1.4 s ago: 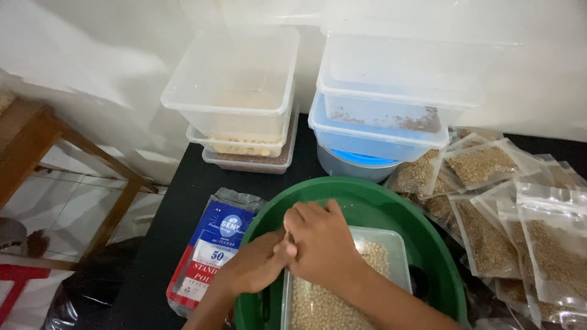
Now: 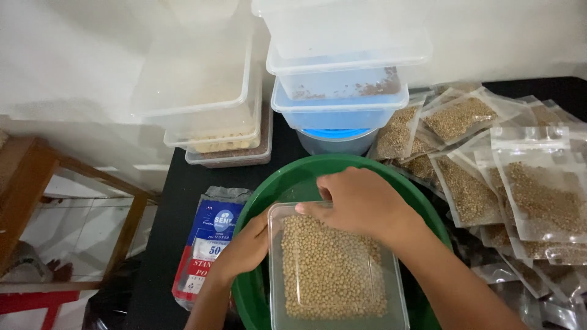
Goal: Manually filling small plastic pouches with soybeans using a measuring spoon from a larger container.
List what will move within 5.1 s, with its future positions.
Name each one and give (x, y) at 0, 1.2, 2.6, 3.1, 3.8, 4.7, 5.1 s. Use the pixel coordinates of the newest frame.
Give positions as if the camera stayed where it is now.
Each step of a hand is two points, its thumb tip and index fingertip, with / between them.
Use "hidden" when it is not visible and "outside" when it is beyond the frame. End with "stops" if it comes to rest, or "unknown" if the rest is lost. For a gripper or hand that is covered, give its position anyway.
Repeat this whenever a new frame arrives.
clear tub of soybeans: (336, 270) (324, 252) (274, 214) (301, 237) (332, 257) (335, 250) (311, 248)
clear plastic lid: (336, 266) (322, 257) (351, 256) (332, 276) stops
left hand: (283, 217)/(295, 203) (272, 212)/(286, 208) (198, 195)/(221, 187) (240, 201)/(256, 198) (271, 211)/(289, 221) (280, 212)/(282, 200) (204, 232)/(211, 217)
right hand: (300, 210)/(337, 209) (287, 248)/(305, 238) outside (381, 284)/(376, 264) (401, 271)/(403, 254) (423, 292)/(391, 261) (391, 288)/(372, 258)

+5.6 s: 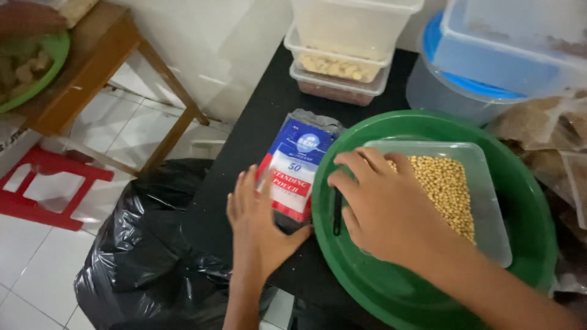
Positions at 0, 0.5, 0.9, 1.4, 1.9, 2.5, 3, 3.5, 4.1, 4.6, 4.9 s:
blue and red pack of pouches: (295, 167) (282, 168) (348, 225) (415, 205) (439, 214) (429, 201) (420, 199) (373, 182) (283, 177) (289, 184) (289, 184)
single empty clear pouch: hidden hidden hidden hidden hidden (511, 174) (513, 147) outside (474, 121) (447, 166) (422, 180)
left hand: (311, 225)/(271, 169) (291, 217)/(262, 175) (307, 241)/(289, 215) (360, 221)/(329, 197) (391, 233)/(356, 207) (380, 233)/(366, 208) (398, 243)/(381, 213) (367, 235)/(344, 201) (319, 216)/(281, 184) (349, 225)/(336, 200) (362, 219)/(367, 200)
right hand: (346, 205)/(339, 183) (353, 182)/(340, 163) (420, 159)/(399, 163) (496, 176)/(467, 196) (484, 196)/(467, 173) (510, 156)/(493, 146) (541, 114)/(513, 106) outside outside/(558, 105) (515, 160)/(497, 173) (490, 162)/(472, 173)

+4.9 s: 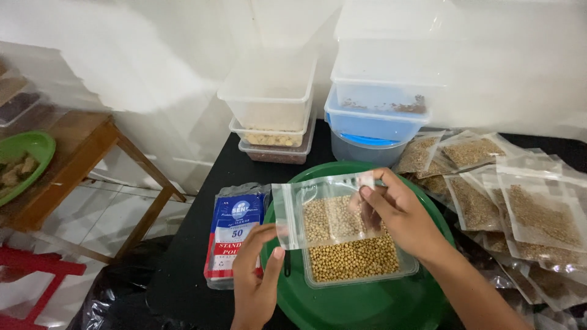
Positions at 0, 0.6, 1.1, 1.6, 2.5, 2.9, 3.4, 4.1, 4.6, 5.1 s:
blue and red pack of pouches: (236, 234) (236, 234) (242, 232) (261, 246) (291, 254) (294, 252) (296, 248) stops
single empty clear pouch: (326, 209) (335, 205) (350, 202) (369, 199) (367, 231) (364, 241) (357, 234) (350, 229) (354, 230) (349, 231)
left hand: (280, 244)/(288, 231) (254, 214)/(249, 209) (264, 210)/(233, 182) (294, 259)/(276, 228) (330, 283)/(326, 253) (335, 286)/(335, 242) (339, 279)/(346, 236) (342, 270)/(342, 216) stops
right hand: (363, 189)/(358, 198) (346, 208)/(340, 208) (347, 210)/(360, 206) (376, 215)/(386, 200) (377, 238)/(385, 225) (371, 257)/(361, 225) (341, 235)/(344, 249) (355, 220)/(342, 236) (344, 231)/(344, 234) (354, 226)/(352, 235)

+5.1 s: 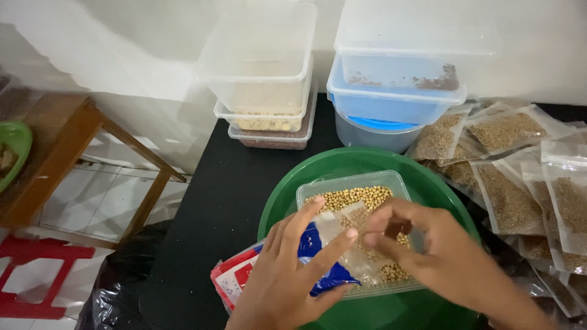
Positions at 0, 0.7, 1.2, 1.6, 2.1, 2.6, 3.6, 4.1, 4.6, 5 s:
blue and red pack of pouches: (292, 259) (282, 266) (230, 236) (245, 250) (245, 250) hidden hidden hidden hidden hidden
left hand: (354, 287)/(352, 229) (347, 291)/(350, 244) (256, 208)/(238, 178) (282, 211)/(281, 188) outside outside outside outside outside outside
right hand: (364, 236)/(362, 244) (345, 266)/(350, 280) (387, 276)/(368, 258) outside/(576, 314) outside outside outside outside outside outside

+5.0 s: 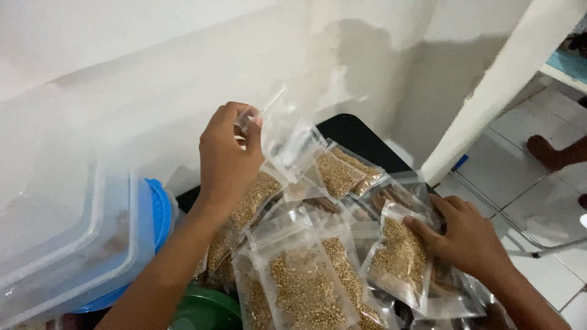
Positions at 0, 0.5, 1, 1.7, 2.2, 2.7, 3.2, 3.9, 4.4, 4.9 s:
bunch of empty clear pouches: (286, 138) (268, 167) (269, 168) (221, 127) (204, 144) (199, 155) (207, 160) (204, 158) (205, 155) (197, 152)
left hand: (256, 121)/(258, 121) (233, 125)/(235, 123) (231, 144)/(241, 141) (193, 118)/(204, 98) (184, 134)/(191, 114) (176, 144)/(184, 127) (184, 145)/(193, 128) (181, 147)/(190, 130) (181, 144)/(188, 128) (171, 140)/(177, 122)
right hand: (407, 221)/(427, 196) (366, 195)/(364, 166) (334, 171)/(332, 170) (295, 134)/(294, 139) (243, 171)/(257, 152) (246, 176)/(250, 153) (256, 176)/(251, 155) (269, 181)/(246, 162) (270, 183)/(250, 164) (272, 185)/(253, 165)

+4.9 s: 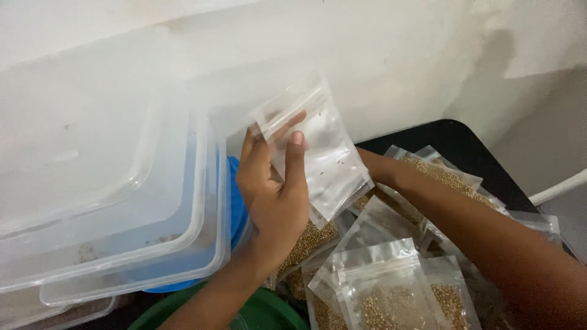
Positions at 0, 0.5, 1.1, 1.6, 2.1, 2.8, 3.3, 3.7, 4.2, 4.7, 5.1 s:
clear tub of soybeans: hidden hidden outside outside outside outside outside outside outside (228, 322) outside
bunch of empty clear pouches: (316, 151) (320, 151) (328, 176) (312, 313) outside outside outside outside outside outside outside
single empty clear pouch: hidden hidden (426, 237) (557, 250) hidden hidden hidden hidden hidden hidden hidden
left hand: (294, 132)/(303, 109) (299, 139)/(305, 116) (299, 159)/(305, 128) (269, 284)/(225, 210) outside outside outside outside outside outside outside
right hand: (346, 187)/(328, 160) (353, 186)/(336, 155) (394, 213)/(384, 207) outside outside outside outside outside outside outside outside

